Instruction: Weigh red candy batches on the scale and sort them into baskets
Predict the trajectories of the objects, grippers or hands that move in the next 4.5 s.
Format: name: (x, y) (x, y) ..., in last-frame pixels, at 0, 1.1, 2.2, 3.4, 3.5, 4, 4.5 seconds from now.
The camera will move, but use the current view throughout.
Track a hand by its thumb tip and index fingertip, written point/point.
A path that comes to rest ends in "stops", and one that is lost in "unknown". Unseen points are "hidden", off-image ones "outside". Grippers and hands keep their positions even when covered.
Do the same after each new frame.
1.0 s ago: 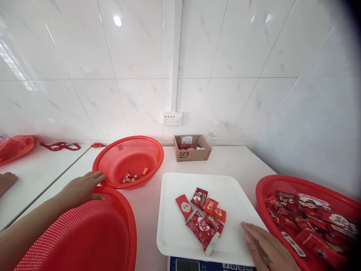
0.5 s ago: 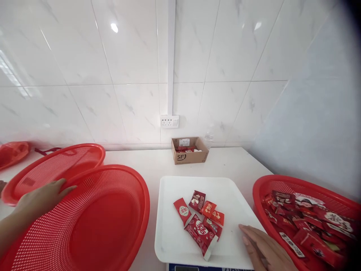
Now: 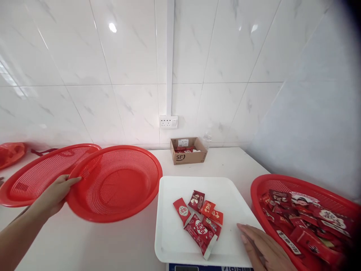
red perforated plastic basket: (115, 183) (145, 161) stops
bunch of red and white candy packets: (204, 230) (204, 230) (204, 230) (204, 230) (204, 230) (211, 228) (214, 233)
left hand: (86, 174)/(83, 179) (152, 187)/(151, 194) (166, 168)/(165, 155) (170, 162)/(176, 160) (165, 159)/(169, 156) (229, 264)/(227, 215) (227, 255)/(218, 233)

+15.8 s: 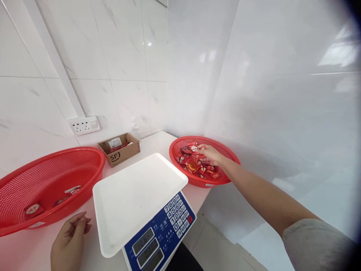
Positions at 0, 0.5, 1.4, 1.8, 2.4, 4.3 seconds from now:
red candy packet with round white label: (193, 148) (156, 162) (134, 188) stops
orange-red candy packet with gold lettering: hidden hidden (139, 185) (132, 188) hidden (143, 191)
small orange candy packet: hidden hidden hidden (150, 191) (136, 203) (139, 205)
right hand: (194, 150)/(196, 149) (162, 161)/(165, 161) (150, 179)/(144, 173) (148, 182)/(140, 180) (131, 206)/(127, 187) (194, 153)/(191, 149)

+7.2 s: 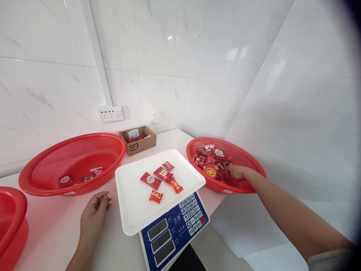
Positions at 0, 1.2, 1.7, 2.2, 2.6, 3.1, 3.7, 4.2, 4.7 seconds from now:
red candy packet with round white label: (151, 180) (151, 180) (151, 180) (151, 180) (151, 180) (151, 180) (144, 178) (136, 180) (149, 176)
orange-red candy packet with gold lettering: (175, 185) (175, 185) (175, 185) (175, 185) (175, 185) (175, 185) (183, 184) (178, 185) (182, 189)
small orange candy packet: (156, 196) (156, 196) (156, 196) (153, 198) (165, 175) hidden hidden hidden hidden
slim red candy packet with gold lettering: hidden (162, 188) (162, 188) (162, 188) (162, 188) (162, 188) (160, 189) (159, 190) (155, 191)
dark red candy packet with yellow lettering: hidden (173, 174) (176, 166) (180, 175) (180, 175) (180, 175) (180, 175) (180, 175) (183, 177)
left hand: (108, 196)/(107, 194) (108, 196)/(108, 194) (108, 197)/(108, 194) (108, 197)/(108, 194) (106, 196)/(107, 194) (98, 191)/(96, 189) (179, 188)/(175, 171) (171, 193)/(167, 173) (191, 180)/(183, 169)

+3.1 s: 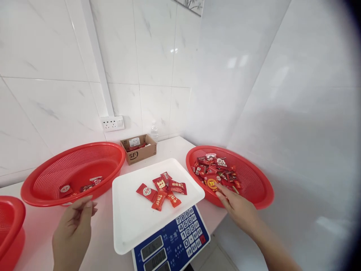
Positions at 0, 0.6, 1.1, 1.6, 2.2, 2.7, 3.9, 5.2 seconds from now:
red candy packet with round white label: (147, 191) (142, 189) (134, 190) (147, 186) (141, 189) (135, 192) hidden (129, 203)
orange-red candy packet with gold lettering: (174, 199) (176, 200) (175, 198) (180, 203) (162, 203) hidden (166, 205) (163, 212)
slim red candy packet with gold lettering: (159, 200) (157, 202) (155, 203) (151, 204) (147, 205) hidden hidden hidden
dark red candy packet with yellow lettering: (178, 187) (178, 187) (178, 187) (182, 189) (169, 194) (173, 181) (170, 177) hidden
left hand: (93, 203)/(92, 200) (176, 202)/(173, 183) (167, 207)/(165, 185) (188, 193)/(182, 180) (161, 216)/(163, 185) (179, 187)/(172, 174) (180, 187)/(173, 173) (178, 195)/(172, 180)
right hand: (219, 192)/(215, 184) (220, 199)/(214, 193) stops

